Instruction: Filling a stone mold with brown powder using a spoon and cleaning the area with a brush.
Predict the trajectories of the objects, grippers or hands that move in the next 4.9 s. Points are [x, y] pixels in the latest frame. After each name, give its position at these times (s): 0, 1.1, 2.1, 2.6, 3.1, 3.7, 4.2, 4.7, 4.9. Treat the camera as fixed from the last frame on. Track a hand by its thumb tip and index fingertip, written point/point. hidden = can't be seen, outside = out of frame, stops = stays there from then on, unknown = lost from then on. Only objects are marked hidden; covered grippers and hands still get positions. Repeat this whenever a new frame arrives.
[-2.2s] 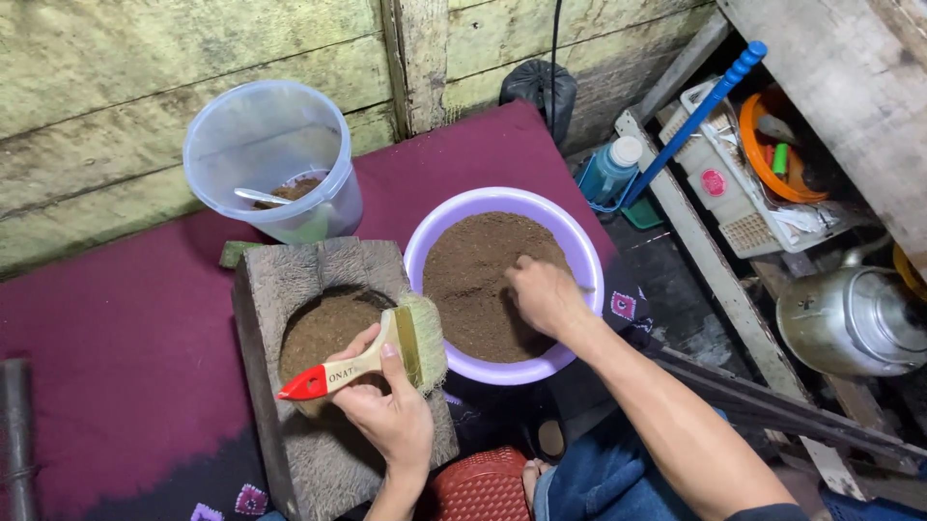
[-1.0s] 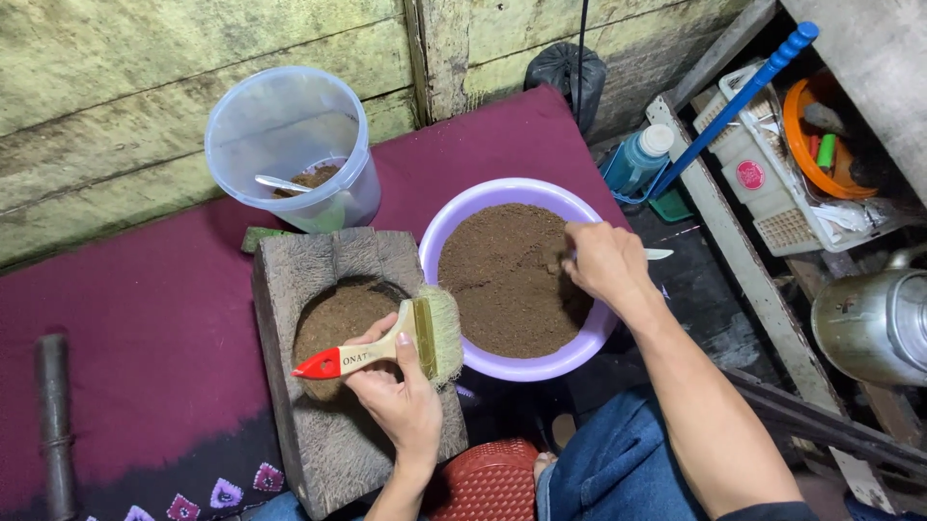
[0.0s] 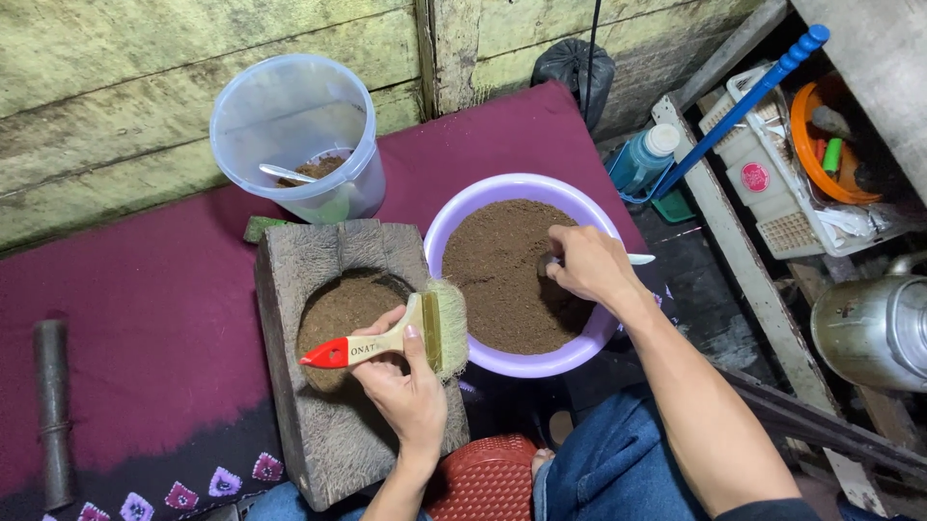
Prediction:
paintbrush with red-tipped handle: [395, 340] [392, 347] [396, 379] [422, 360] [445, 359] [457, 379] [455, 356] [467, 347] [465, 345]
metal spoon: [574, 262] [536, 267] [525, 274] [597, 298] [572, 304] [598, 296] [592, 273] [607, 257] [610, 263]
left hand: [415, 332]/[386, 326] [410, 340]/[381, 335] [420, 370]/[382, 366] [440, 359]/[421, 342] [463, 356]/[451, 339] [475, 378]/[464, 359] [467, 357]/[463, 340] [477, 348]/[472, 337] [473, 345]/[470, 335]
right hand: [557, 267]/[560, 257] [507, 264]/[516, 245] [506, 276]/[509, 284] [579, 301]/[586, 286] [552, 299]/[558, 314] [603, 300]/[599, 296] [598, 280]/[589, 272] [617, 259]/[609, 253] [620, 266]/[610, 259]

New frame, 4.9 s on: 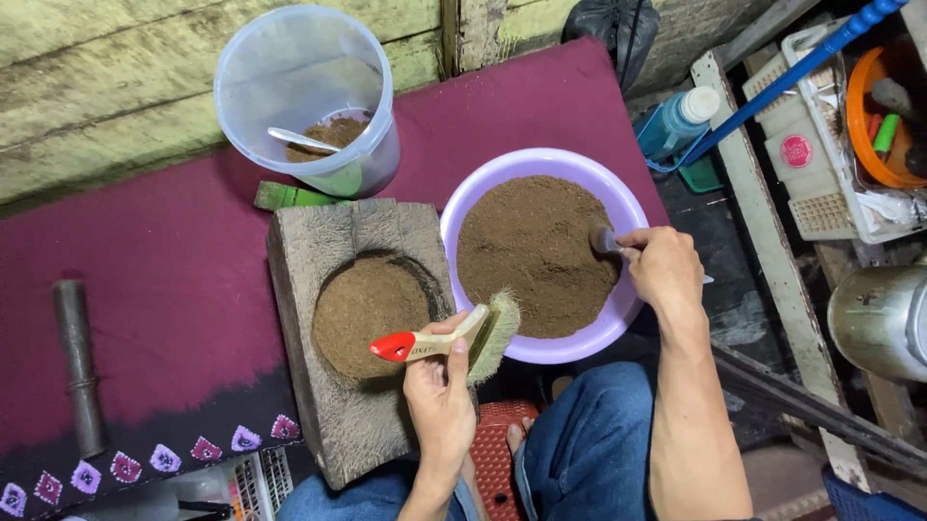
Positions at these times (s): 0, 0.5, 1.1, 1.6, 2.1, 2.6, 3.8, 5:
paintbrush with red-tipped handle: [453, 342] [454, 341] [419, 352] [419, 358] [408, 378] [343, 392] [381, 343] [418, 308]
metal spoon: [621, 249] [623, 264] [613, 222] [555, 273] [573, 270] [551, 282] [606, 286] [593, 281]
left hand: [463, 343]/[460, 330] [464, 343]/[460, 327] [423, 350]/[423, 336] [426, 357]/[424, 344] [420, 379]/[408, 354] [353, 390]/[337, 377] [405, 337]/[386, 324] [433, 297]/[427, 289]
right hand: [632, 254]/[622, 244] [628, 257]/[619, 266] [624, 228]/[611, 213] [564, 275]/[552, 274] [586, 277]/[574, 264] [573, 293]/[553, 280] [611, 291]/[606, 295] [612, 298]/[583, 286]

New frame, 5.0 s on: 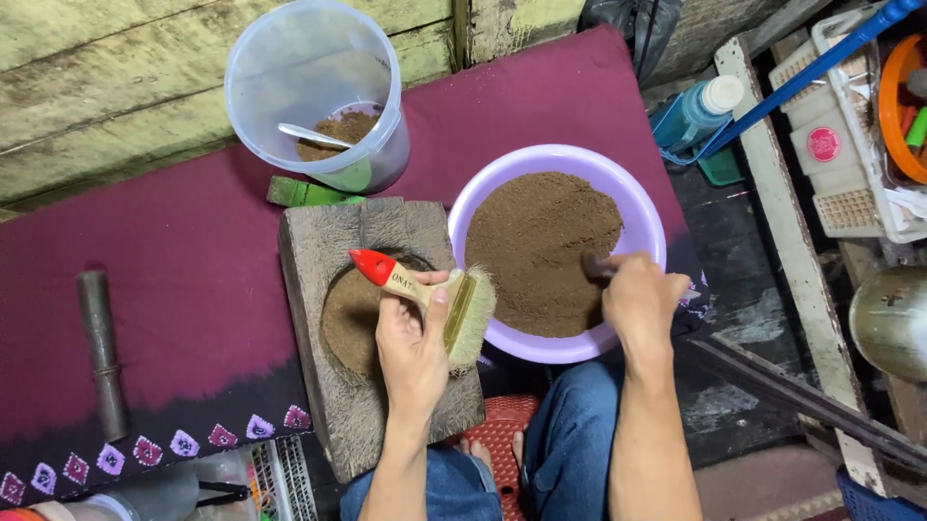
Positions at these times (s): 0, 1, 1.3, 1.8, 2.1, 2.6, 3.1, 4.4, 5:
paintbrush with red-tipped handle: [430, 300] [366, 316] [228, 355] [158, 423] [132, 454] [156, 398] [169, 379] [232, 354] [233, 355]
metal spoon: [608, 271] [596, 247] [446, 285] [365, 318] [374, 281] [336, 301] [356, 334] [340, 286] [347, 323]
left hand: [445, 289]/[439, 281] [382, 303]/[366, 295] [259, 338]/[219, 321] [174, 405]/[150, 396] [144, 421]/[115, 419] [175, 386]/[183, 375] [187, 375]/[199, 363] [248, 354]/[253, 340] [244, 354]/[256, 340]
right hand: [627, 288]/[598, 275] [605, 260]/[595, 250] [456, 293]/[461, 301] [374, 319]/[391, 320] [383, 287]/[389, 291] [356, 315]/[351, 312] [369, 339]/[370, 335] [349, 299]/[355, 293] [365, 328]/[363, 326]

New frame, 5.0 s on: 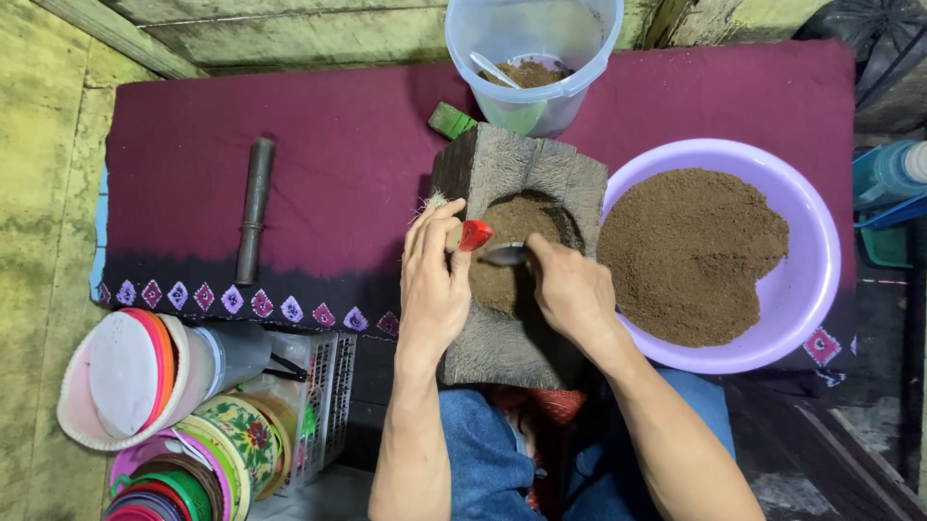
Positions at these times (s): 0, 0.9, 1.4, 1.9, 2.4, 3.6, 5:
metal spoon: [521, 250] [517, 267] [527, 227] [530, 239] [514, 240] [506, 227] [511, 236]
left hand: [470, 233]/[470, 228] [463, 238]/[466, 235] [468, 247]/[471, 243] [466, 253]/[470, 239] [475, 234]/[476, 234] [468, 228]/[467, 230] [463, 237]/[465, 231]
right hand: [539, 261]/[533, 259] [549, 283]/[531, 266] [536, 247]/[540, 241] [542, 253]/[547, 248] [538, 256]/[521, 249] [516, 240]/[509, 238] [526, 246]/[520, 243]

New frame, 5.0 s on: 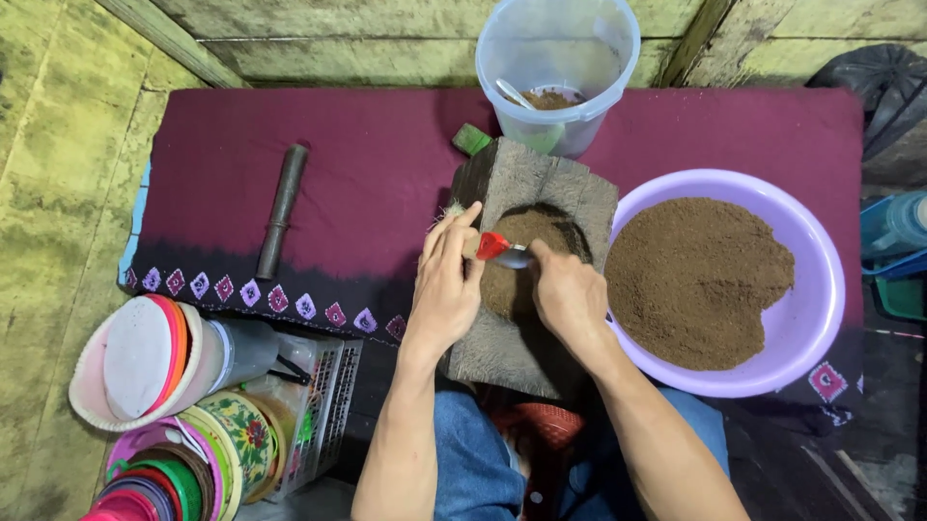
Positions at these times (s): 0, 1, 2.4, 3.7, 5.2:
metal spoon: [526, 256] [539, 242] [539, 268] [549, 263] [562, 243]
right hand: [540, 266]/[534, 263] [555, 254]/[547, 250] [554, 274]/[551, 277] [571, 276]/[564, 270] [584, 253]/[571, 248]

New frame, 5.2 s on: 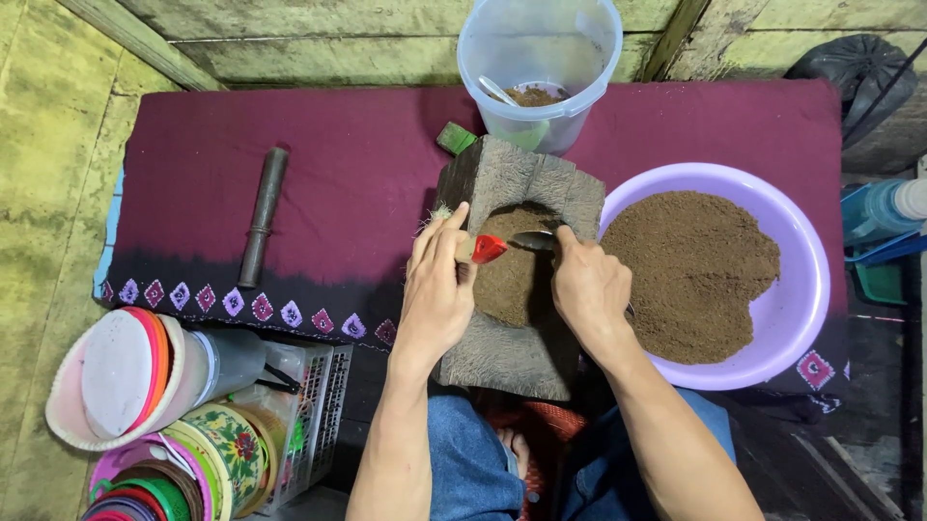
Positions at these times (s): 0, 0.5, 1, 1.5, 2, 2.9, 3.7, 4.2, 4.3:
metal spoon: [550, 242] [534, 291] [519, 302] [545, 239] [533, 221] [521, 240] [514, 255] [516, 243] [512, 247]
right hand: [573, 251]/[560, 247] [555, 294]/[538, 296] [545, 299]/[529, 308] [563, 254]/[557, 250] [554, 238]/[541, 232] [538, 258]/[527, 249] [521, 271]/[522, 269] [522, 254]/[524, 257] [520, 263]/[521, 263]

